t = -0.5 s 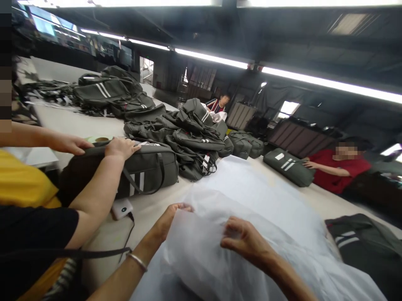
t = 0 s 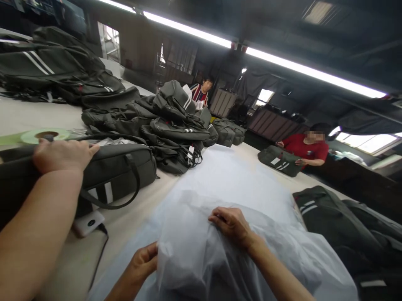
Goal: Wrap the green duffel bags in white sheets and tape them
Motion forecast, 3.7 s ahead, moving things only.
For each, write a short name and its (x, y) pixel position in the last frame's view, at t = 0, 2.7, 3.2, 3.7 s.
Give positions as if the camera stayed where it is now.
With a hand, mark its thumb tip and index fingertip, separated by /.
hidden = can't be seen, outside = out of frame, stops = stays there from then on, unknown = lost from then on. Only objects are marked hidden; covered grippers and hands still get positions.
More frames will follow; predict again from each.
duffel bag wrapped in white sheet: (242, 255) hidden (257, 266) (250, 268)
right hand: (211, 218)/(212, 221) outside unknown

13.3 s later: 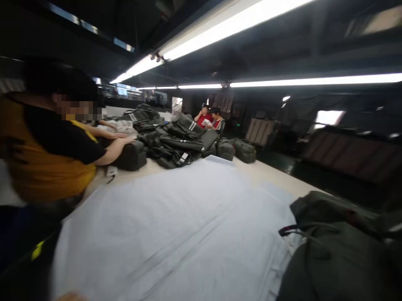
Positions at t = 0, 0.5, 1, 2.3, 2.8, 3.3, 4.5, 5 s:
white wrapping sheet: hidden (158, 212) (133, 203) (154, 194) (157, 193) (180, 188) (184, 182) (184, 182)
white wrapping sheet: (242, 247) (242, 247) (242, 247) (212, 251) (204, 239) (204, 239) (236, 221) (234, 222)

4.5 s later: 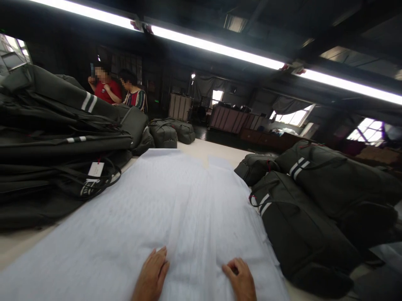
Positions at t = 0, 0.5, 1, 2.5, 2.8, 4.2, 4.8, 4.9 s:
white wrapping sheet: (129, 230) (129, 230) (114, 245) (124, 229) (125, 232) stops
white wrapping sheet: (226, 226) (229, 231) (227, 299) stops
left hand: (167, 265)/(168, 254) (167, 264)/(169, 254) (156, 248)/(156, 252) (178, 236)/(183, 228) (180, 248)/(184, 226) outside/(170, 268) (163, 295)/(170, 265) (163, 295)/(170, 265)
right hand: (224, 266)/(229, 273) (252, 280)/(253, 289) unknown

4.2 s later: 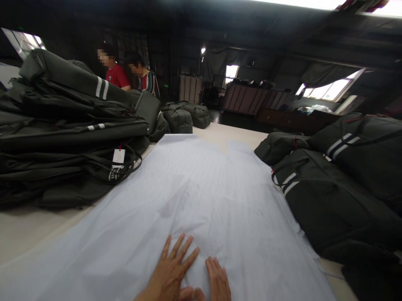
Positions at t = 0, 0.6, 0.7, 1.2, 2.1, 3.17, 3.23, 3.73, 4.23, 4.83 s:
strip of clear tape: hidden hidden hidden hidden hidden hidden outside outside (290, 291) (205, 198)
left hand: (194, 297)/(199, 251) (194, 274)/(198, 247) (194, 274)/(198, 248) (193, 275)/(197, 246) (192, 271)/(198, 246) (192, 273)/(199, 247) (192, 272)/(199, 247) (191, 270)/(198, 246) (195, 300)/(199, 250) (194, 268)/(199, 251)

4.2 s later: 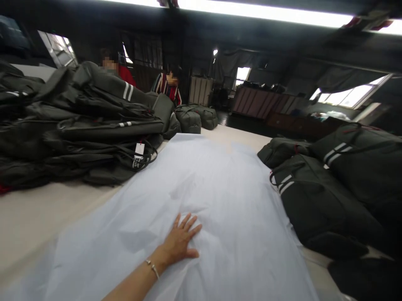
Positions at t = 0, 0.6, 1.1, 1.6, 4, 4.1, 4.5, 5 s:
strip of clear tape: (271, 261) (208, 190) (214, 188) (210, 185) (221, 180) stops
strip of clear tape: hidden hidden hidden hidden hidden hidden (210, 220) (219, 225)
left hand: (197, 260)/(202, 227) (197, 240)/(201, 228) (198, 241)/(201, 227) (194, 255)/(204, 226) (212, 246)/(211, 238) (211, 249)/(212, 240) (209, 253)/(211, 241) (212, 256)/(211, 240)

